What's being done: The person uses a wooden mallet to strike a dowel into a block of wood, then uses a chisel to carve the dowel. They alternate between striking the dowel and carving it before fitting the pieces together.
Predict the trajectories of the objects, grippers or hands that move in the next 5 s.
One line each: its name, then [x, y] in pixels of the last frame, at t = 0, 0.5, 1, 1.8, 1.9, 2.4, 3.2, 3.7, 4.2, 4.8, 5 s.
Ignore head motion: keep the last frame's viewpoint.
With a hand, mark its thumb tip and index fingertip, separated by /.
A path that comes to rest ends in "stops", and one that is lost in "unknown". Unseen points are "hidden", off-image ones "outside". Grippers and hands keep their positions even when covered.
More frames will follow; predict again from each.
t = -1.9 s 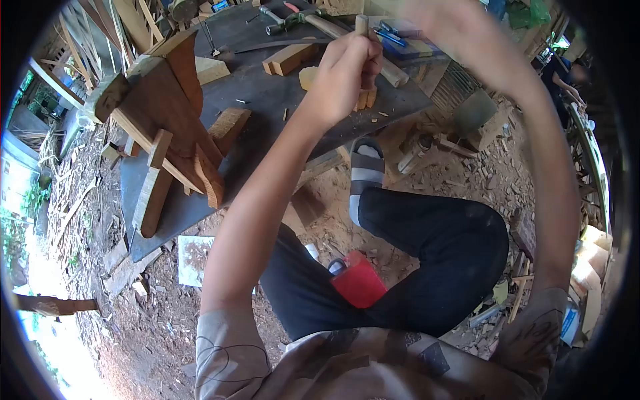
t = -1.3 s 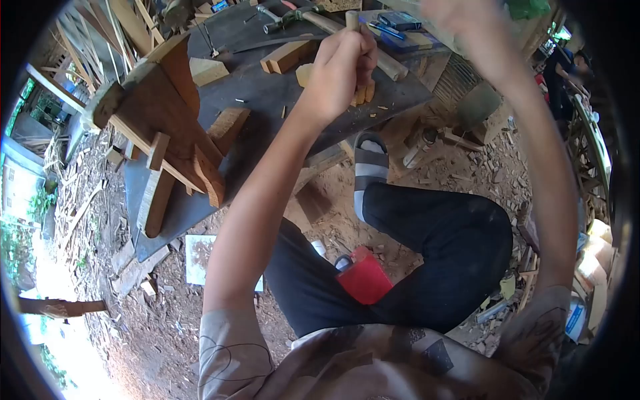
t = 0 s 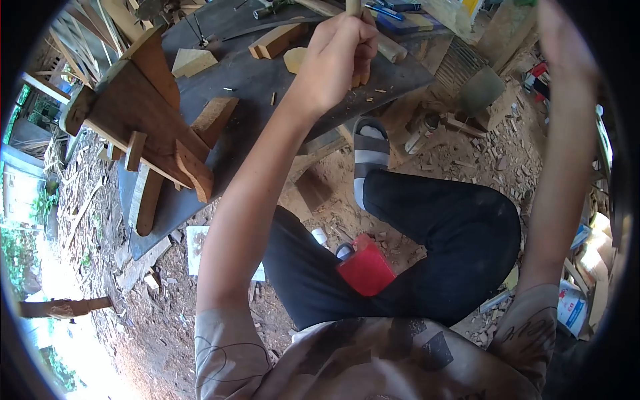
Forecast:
wooden-handled chisel: [353, 10] [350, 13] [334, 8] [351, 14] [358, 15] [347, 10] [339, 7] [339, 2] [338, 3] [332, 1] [333, 0]
pale wooden block mallet: hidden hidden outside [470, 3] [476, 7] hidden hidden hidden hidden hidden hidden
left hand: [368, 25]/[370, 41] [362, 27]/[361, 46] [353, 19]/[336, 35] [369, 29]/[372, 43] [370, 27]/[374, 42] [366, 20]/[367, 36] [355, 16]/[349, 33] [357, 12]/[359, 30] [353, 14]/[356, 35] stops

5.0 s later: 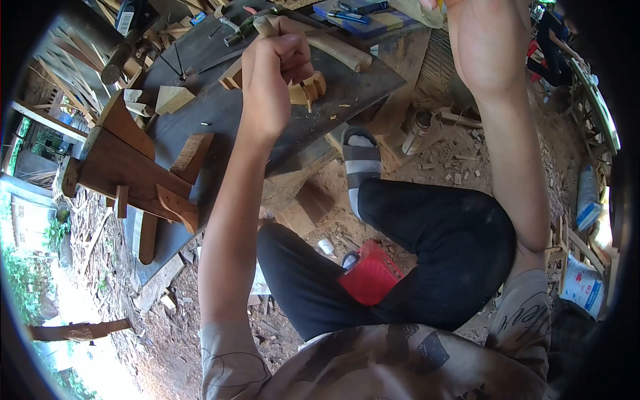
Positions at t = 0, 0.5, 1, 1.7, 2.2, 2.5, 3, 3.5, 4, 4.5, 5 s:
wooden-handled chisel: [266, 29] [273, 21] [278, 24] [277, 21] [278, 24] [277, 24] [276, 27] [279, 26] hidden hidden hidden
pale wooden block mallet: hidden outside hidden hidden [301, 10] [312, 12] hidden hidden hidden hidden hidden
left hand: [284, 38]/[293, 56] [293, 30]/[293, 51] [292, 32]/[286, 54] [291, 32]/[303, 50] [297, 32]/[289, 54] [291, 31]/[284, 55] [290, 31]/[283, 59] [266, 22]/[293, 57] [287, 25]/[297, 63] [268, 18]/[291, 57] [290, 29]/[292, 67]

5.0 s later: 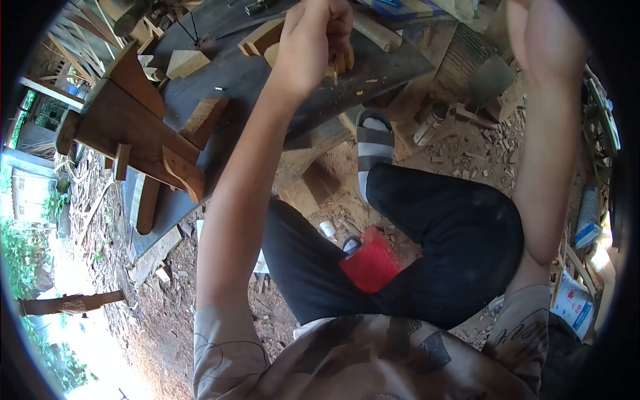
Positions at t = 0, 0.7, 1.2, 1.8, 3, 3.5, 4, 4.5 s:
wooden-handled chisel: hidden outside outside outside [331, 3] [325, 4] [329, 4] outside
left hand: outside/[325, 33] [339, 4]/[343, 24] [344, 5]/[330, 25] [346, 4]/[332, 25] [348, 11]/[346, 36] [345, 12]/[334, 35] [345, 12]/[340, 39] [332, 4]/[322, 28]

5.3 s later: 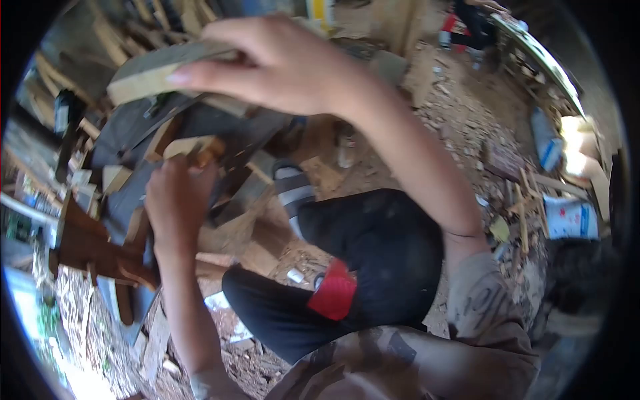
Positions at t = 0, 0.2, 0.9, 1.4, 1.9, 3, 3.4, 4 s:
wooden-handled chisel: hidden hidden [197, 157] [190, 153] [176, 145] [158, 132] [188, 152] [168, 118]
pale wooden block mallet: [168, 72] [174, 70] [170, 105] [193, 100] [183, 96] [199, 75] stops
notched orange-brown wood piece: [194, 151] [197, 149] [197, 141] [201, 129] [199, 129] [194, 121] stops
left hand: [208, 164]/[190, 170] [212, 161]/[193, 168] [198, 162]/[191, 162] [186, 159]/[176, 156] [179, 148]/[170, 154] [177, 121]/[191, 122] [210, 163]/[214, 158] [199, 128]/[173, 117]
right hand: [179, 95]/[223, 76] [182, 96]/[237, 77] [177, 124]/[223, 99] [199, 114]/[231, 89] [190, 110]/[223, 86] [208, 96]/[227, 55] [205, 91]/[226, 54] [201, 95]/[223, 57]

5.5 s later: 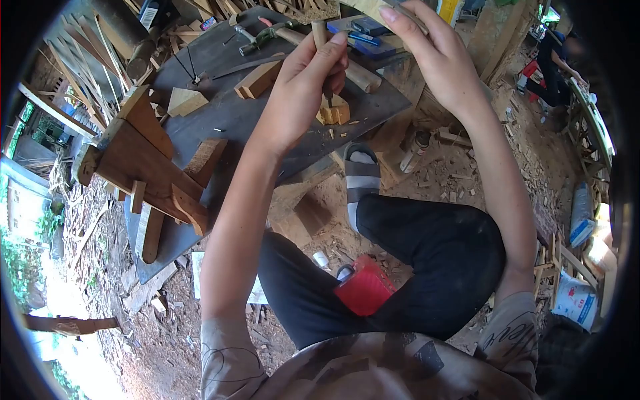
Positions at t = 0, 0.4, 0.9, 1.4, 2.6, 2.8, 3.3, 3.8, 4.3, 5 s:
wooden-handled chisel: [323, 52] [306, 50] [313, 33] [319, 45] [318, 42] [318, 42] [322, 42] [319, 44] [318, 46] [323, 53]
pale wooden block mallet: [378, 10] [370, 10] outside [344, 24] outside hidden outside outside outside outside
left hand: [341, 38]/[340, 62] [319, 40]/[315, 64] [328, 44]/[313, 66] [345, 42]/[328, 73] [342, 48]/[333, 73] [342, 47]/[332, 73] [342, 50]/[342, 79] [342, 52]/[339, 73] [341, 53]/[335, 77] [347, 62]/[337, 84]
right hand: [392, 10]/[394, 23] [384, 17]/[382, 21] [400, 2]/[394, 18] [387, 7]/[384, 1] outside unknown

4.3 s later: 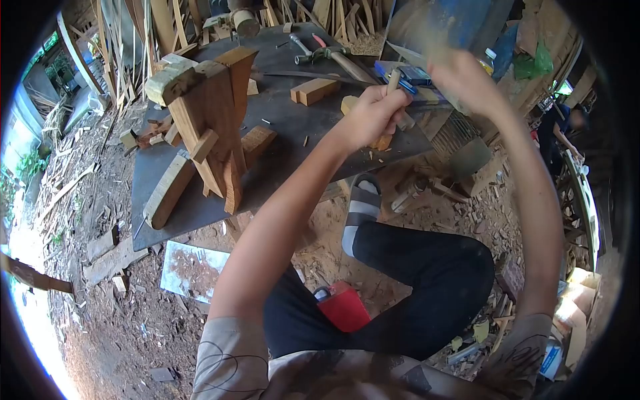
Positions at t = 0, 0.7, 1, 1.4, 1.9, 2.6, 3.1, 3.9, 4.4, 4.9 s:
wooden-handled chisel: [393, 84] [394, 90] [388, 86] [362, 65] [414, 77] [387, 92] [390, 70] [390, 73] stops
pale wooden block mallet: [432, 40] [434, 40] [446, 45] [460, 88] [462, 90] [455, 87] [447, 85] [445, 82] [431, 80] [420, 77]
left hand: [408, 96]/[398, 112] [409, 103]/[396, 118] [403, 98]/[393, 113] [383, 69]/[366, 87] [434, 85]/[413, 104] [407, 95]/[396, 117] [409, 77]/[390, 94] [404, 82]/[393, 102] [408, 84]/[392, 103] [411, 89]/[392, 106]
right hand: [439, 65]/[442, 57] [439, 61]/[439, 52] [421, 53]/[419, 47] [424, 89]/[424, 94] [428, 93]/[425, 100] [420, 97]/[414, 99] [414, 98]/[409, 96] [417, 94]/[407, 94] [411, 96]/[408, 93] [404, 93]/[403, 88]

